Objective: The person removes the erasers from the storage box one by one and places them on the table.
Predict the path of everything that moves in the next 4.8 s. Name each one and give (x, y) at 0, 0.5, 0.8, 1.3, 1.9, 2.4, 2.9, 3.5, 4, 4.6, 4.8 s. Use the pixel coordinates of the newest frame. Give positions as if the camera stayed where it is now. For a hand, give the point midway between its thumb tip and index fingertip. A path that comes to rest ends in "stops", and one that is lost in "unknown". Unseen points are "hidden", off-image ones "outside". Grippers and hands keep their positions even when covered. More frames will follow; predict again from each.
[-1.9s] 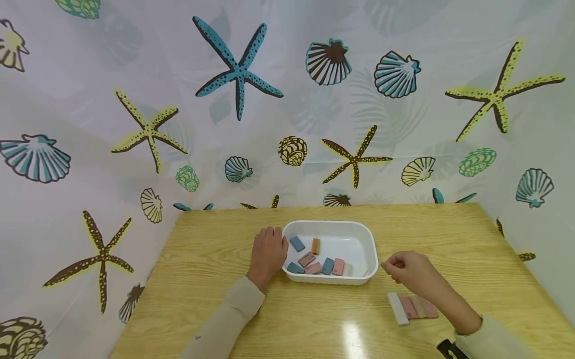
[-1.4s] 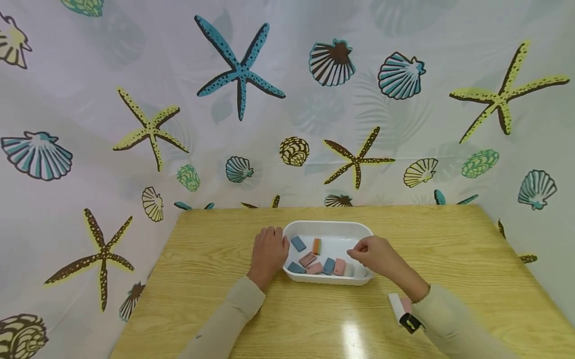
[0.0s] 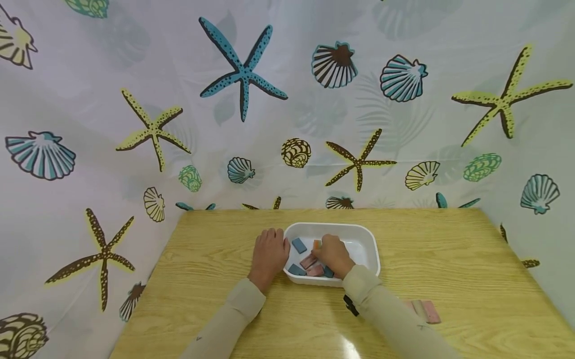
orange and green eraser: (317, 245) (315, 244) (317, 242) (338, 236) (370, 250) (400, 271) (431, 291) (443, 308) (440, 310) stops
right hand: (318, 248) (318, 247) (319, 246) (340, 240) (372, 253) (400, 273) (430, 293) (441, 309) (437, 311) (409, 275) (387, 269)

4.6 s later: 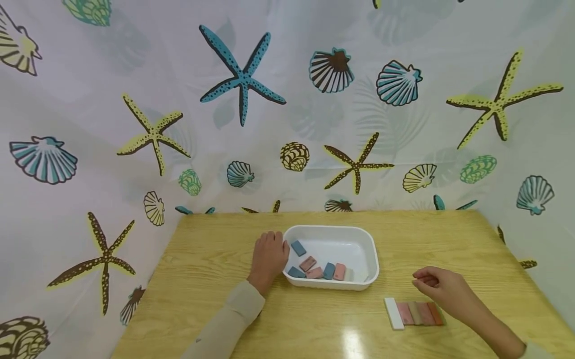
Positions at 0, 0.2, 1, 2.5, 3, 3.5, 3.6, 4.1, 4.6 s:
whitish eraser: (349, 274) (349, 274) (348, 274) (342, 264) (340, 258) (369, 256) (382, 260) (445, 292) hidden
right hand: (407, 275) (386, 270) (350, 269) (343, 264) (343, 262) (371, 258) (383, 263) (438, 292) unknown

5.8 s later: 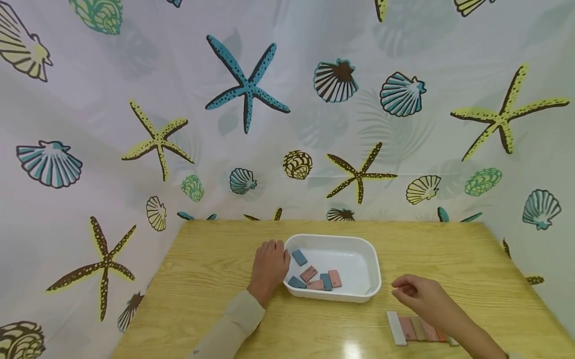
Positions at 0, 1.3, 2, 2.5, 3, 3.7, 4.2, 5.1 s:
pink eraser: (335, 278) (332, 275) (344, 262) (393, 270) (442, 295) (452, 314) (459, 329) (459, 331)
right hand: (387, 285) (336, 277) (346, 262) (389, 267) (439, 293) unknown

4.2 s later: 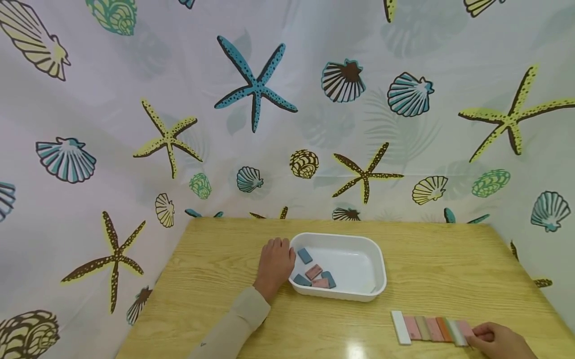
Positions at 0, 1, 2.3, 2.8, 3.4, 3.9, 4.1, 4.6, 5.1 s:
right hand: (461, 330) (455, 310) (348, 275) (340, 278) (336, 276) stops

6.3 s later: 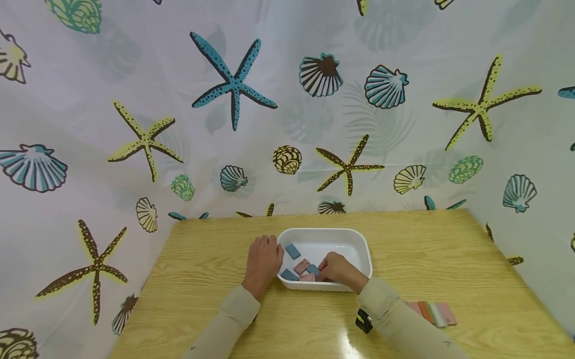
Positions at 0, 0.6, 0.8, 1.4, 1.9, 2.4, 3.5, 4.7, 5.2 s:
blue eraser: (314, 270) (314, 268) (315, 267) (325, 257) (342, 256) (381, 263) (467, 310) (459, 313) (458, 314)
right hand: (318, 271) (318, 270) (321, 266) (329, 258) (346, 257) (382, 263) (462, 310) (456, 299) (416, 267)

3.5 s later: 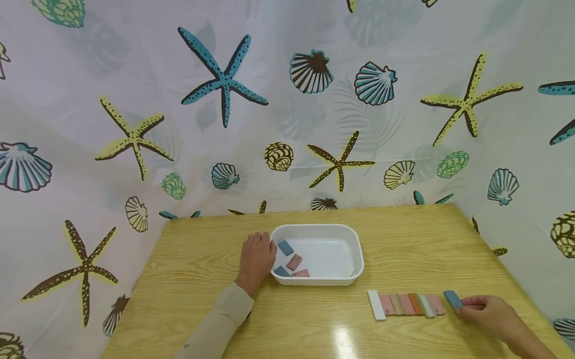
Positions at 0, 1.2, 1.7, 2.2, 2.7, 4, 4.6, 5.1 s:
right hand: (449, 300) (443, 290) (406, 260) (353, 246) (312, 242) (289, 246) (288, 247) (294, 243)

